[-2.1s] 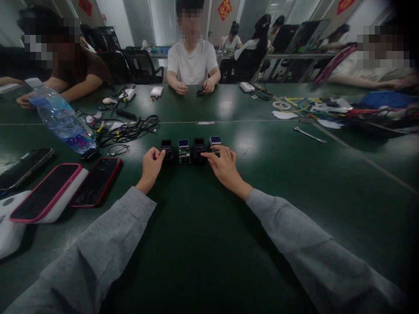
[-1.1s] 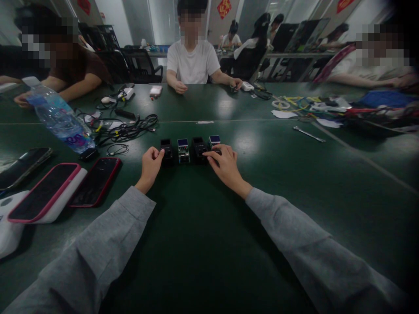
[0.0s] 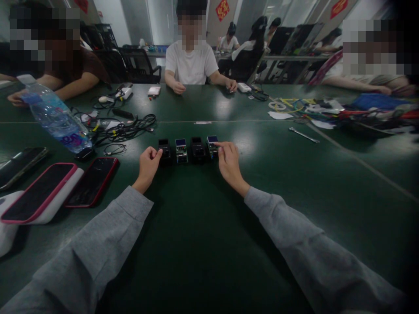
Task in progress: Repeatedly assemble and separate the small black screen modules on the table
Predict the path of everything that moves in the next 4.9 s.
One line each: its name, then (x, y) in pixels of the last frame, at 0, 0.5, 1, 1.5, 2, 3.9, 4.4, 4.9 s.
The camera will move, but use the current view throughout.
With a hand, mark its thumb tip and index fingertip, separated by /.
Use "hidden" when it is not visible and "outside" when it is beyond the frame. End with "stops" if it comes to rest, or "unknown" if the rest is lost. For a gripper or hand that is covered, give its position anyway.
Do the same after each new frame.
left hand: (161, 151)/(154, 158) (161, 151)/(157, 151) (162, 151)/(159, 145) stops
right hand: (221, 148)/(214, 144) (216, 150)/(211, 149) (213, 152)/(211, 149) (211, 158)/(211, 150) (212, 159)/(213, 151) unknown

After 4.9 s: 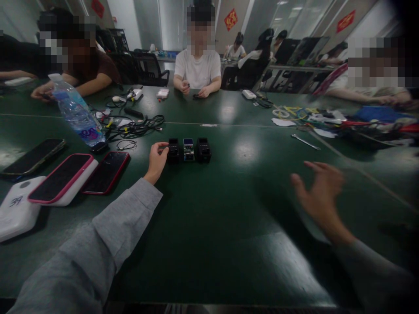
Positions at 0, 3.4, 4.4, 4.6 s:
black cased screen module: hidden (315, 193) (214, 146) (214, 146)

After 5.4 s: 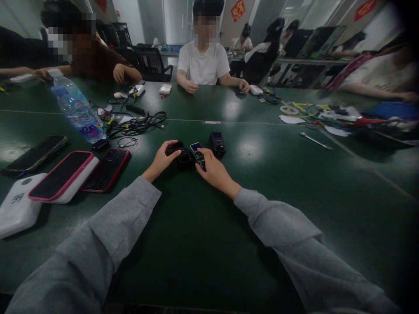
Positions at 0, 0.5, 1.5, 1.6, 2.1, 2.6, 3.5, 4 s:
black module casing: (179, 154) (184, 158) (182, 159) (183, 159) (182, 159) (182, 160) (183, 160) (186, 162)
left hand: (180, 151)/(177, 142) (177, 150)/(177, 145) (175, 150)/(181, 151) stops

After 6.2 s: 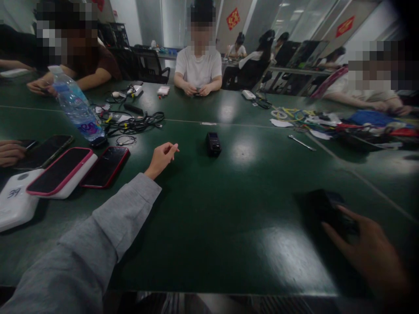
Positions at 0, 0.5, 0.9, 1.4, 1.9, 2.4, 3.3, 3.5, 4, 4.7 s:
black cased screen module: hidden (191, 154) (191, 151) (191, 150) (191, 151) (189, 150) (185, 147) stops
left hand: (178, 146)/(178, 152) (180, 148)/(180, 149) (191, 163)/(190, 154) (193, 164)/(190, 159) (193, 164)/(187, 158) (192, 165)/(187, 159) (188, 160)/(185, 155) (187, 159)/(183, 154) (188, 160)/(184, 156) (191, 163)/(194, 146)

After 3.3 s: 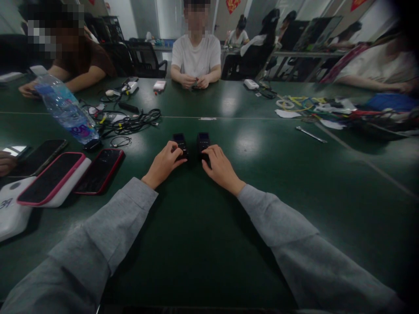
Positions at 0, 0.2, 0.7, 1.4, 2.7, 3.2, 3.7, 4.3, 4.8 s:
left hand: (185, 160)/(181, 155) (184, 159)/(179, 154) (185, 160)/(180, 156) (188, 163)/(190, 145) (189, 163)/(190, 143) (187, 161)/(190, 146) (187, 162)/(190, 154) (180, 156)/(183, 142) (182, 156)/(175, 137)
right hand: (205, 161)/(201, 153) (205, 160)/(202, 153) (205, 160)/(204, 154) (206, 159)/(204, 148) (203, 162)/(200, 142) (203, 162)/(197, 147) stops

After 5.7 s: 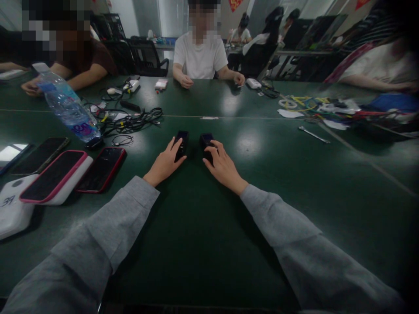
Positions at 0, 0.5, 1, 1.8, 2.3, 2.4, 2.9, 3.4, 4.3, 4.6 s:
black cased screen module: (208, 147) (208, 147) (208, 146) (208, 146) (209, 147) (210, 147) (215, 146) (213, 152) stops
left hand: (186, 157)/(182, 138) (186, 157)/(182, 137) (186, 158)/(182, 137) (185, 157)/(179, 136) (182, 158)/(181, 139) (179, 157)/(179, 139) (169, 156)/(176, 143) (166, 156)/(176, 143) (172, 158)/(176, 143) (173, 157)/(176, 143)
right hand: (207, 160)/(205, 150) (208, 160)/(206, 151) (208, 160)/(205, 150) (208, 160)/(206, 147) (208, 159)/(208, 145) (210, 158)/(210, 145) (216, 155)/(217, 139) (219, 160)/(215, 144) stops

